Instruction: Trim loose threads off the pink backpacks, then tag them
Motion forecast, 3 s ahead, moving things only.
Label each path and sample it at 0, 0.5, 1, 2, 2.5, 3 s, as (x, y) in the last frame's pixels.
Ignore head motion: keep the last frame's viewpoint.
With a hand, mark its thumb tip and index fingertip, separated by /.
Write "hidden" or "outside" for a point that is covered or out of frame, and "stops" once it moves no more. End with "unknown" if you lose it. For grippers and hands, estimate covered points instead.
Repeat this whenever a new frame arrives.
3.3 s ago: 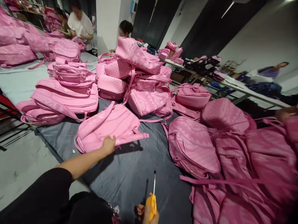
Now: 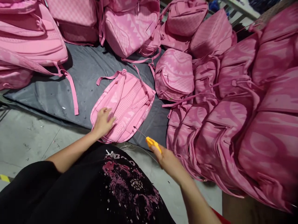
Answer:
yellow air blow gun: (153, 145) (123, 143) (129, 145) (129, 143) (135, 142) (119, 151)
pink shark-print backpack: (123, 107) (126, 106) (124, 104) (125, 103) (131, 101) (132, 100)
left hand: (115, 118)/(113, 112) (102, 107)/(103, 111) (102, 103)/(108, 108) (101, 106)/(108, 109) (112, 106)/(119, 107) (117, 105)/(123, 106)
right hand: (152, 145)/(150, 146) (121, 144)/(122, 146) (127, 147)/(129, 149) (128, 144)/(127, 147) (134, 141)/(131, 143) (117, 153)/(116, 156)

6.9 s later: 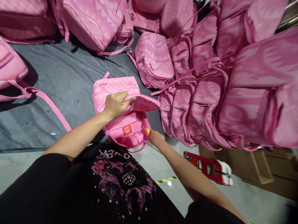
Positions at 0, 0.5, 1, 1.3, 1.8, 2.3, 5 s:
yellow air blow gun: (148, 132) (138, 129) (133, 123) (134, 124) (146, 122) (169, 129) hidden
pink shark-print backpack: (122, 111) (123, 105) (127, 103) (129, 103) (128, 101) (129, 103) (175, 42)
left hand: (136, 98)/(125, 102) (146, 102)/(132, 105) (148, 100)/(134, 101) (146, 94)/(133, 94) (147, 99)/(134, 98) (146, 97)/(134, 98) (120, 51)/(115, 34)
right hand: (144, 131)/(148, 135) (142, 124)/(135, 130) (139, 119)/(130, 124) (136, 120)/(129, 126) (141, 125)/(144, 128) (164, 127)/(168, 134) unknown

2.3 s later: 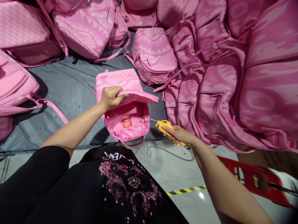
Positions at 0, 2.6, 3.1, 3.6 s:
yellow air blow gun: (165, 128) hidden hidden (149, 112)
pink shark-print backpack: (122, 104) (165, 35) stops
pink shark-print backpack: (85, 30) (85, 30) (92, 31) hidden
left hand: (128, 95)/(119, 98) (112, 56)/(106, 42) (92, 50)/(94, 49) unknown

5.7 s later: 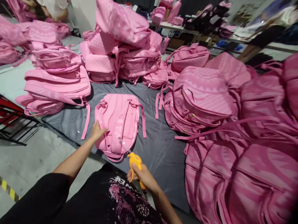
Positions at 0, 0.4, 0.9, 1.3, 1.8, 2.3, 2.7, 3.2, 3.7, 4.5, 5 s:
yellow air blow gun: (136, 163) (149, 171) (143, 131) (137, 106) (121, 109) (145, 120) (153, 128) (146, 153) (136, 163) (131, 164) (131, 165)
pink shark-print backpack: (118, 124) (123, 126) (121, 124) (116, 121) (116, 120) (114, 115) (119, 121) stops
left hand: (107, 128)/(98, 121) (114, 132)/(111, 121) (111, 134)/(104, 126) (99, 128)/(106, 132) (99, 128)/(105, 133) (119, 136)/(113, 123) (114, 135)/(118, 136) (119, 138)/(116, 130) unknown
right hand: (131, 161)/(129, 169) (147, 168)/(144, 169) (139, 132)/(139, 136) (132, 107)/(135, 113) (116, 117)/(121, 120) (140, 118)/(147, 123) (151, 126)/(156, 130) (144, 153)/(148, 153) (134, 166)/(139, 167) (126, 164)/(131, 168) (128, 166)/(131, 171)

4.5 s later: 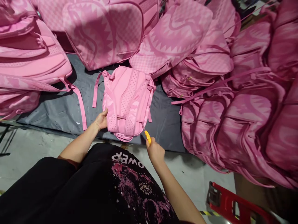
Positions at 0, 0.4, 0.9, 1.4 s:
yellow air blow gun: (148, 138) (149, 138) (156, 158) (137, 157)
pink shark-print backpack: (128, 101) (130, 102) (132, 102) (135, 105)
left hand: (108, 108)/(117, 111) (111, 107)/(123, 114) (114, 109)/(125, 115) (126, 129)/(121, 121)
right hand: (144, 139)/(148, 140) (147, 140)/(150, 143) (151, 155)/(150, 157) (137, 158)/(138, 160)

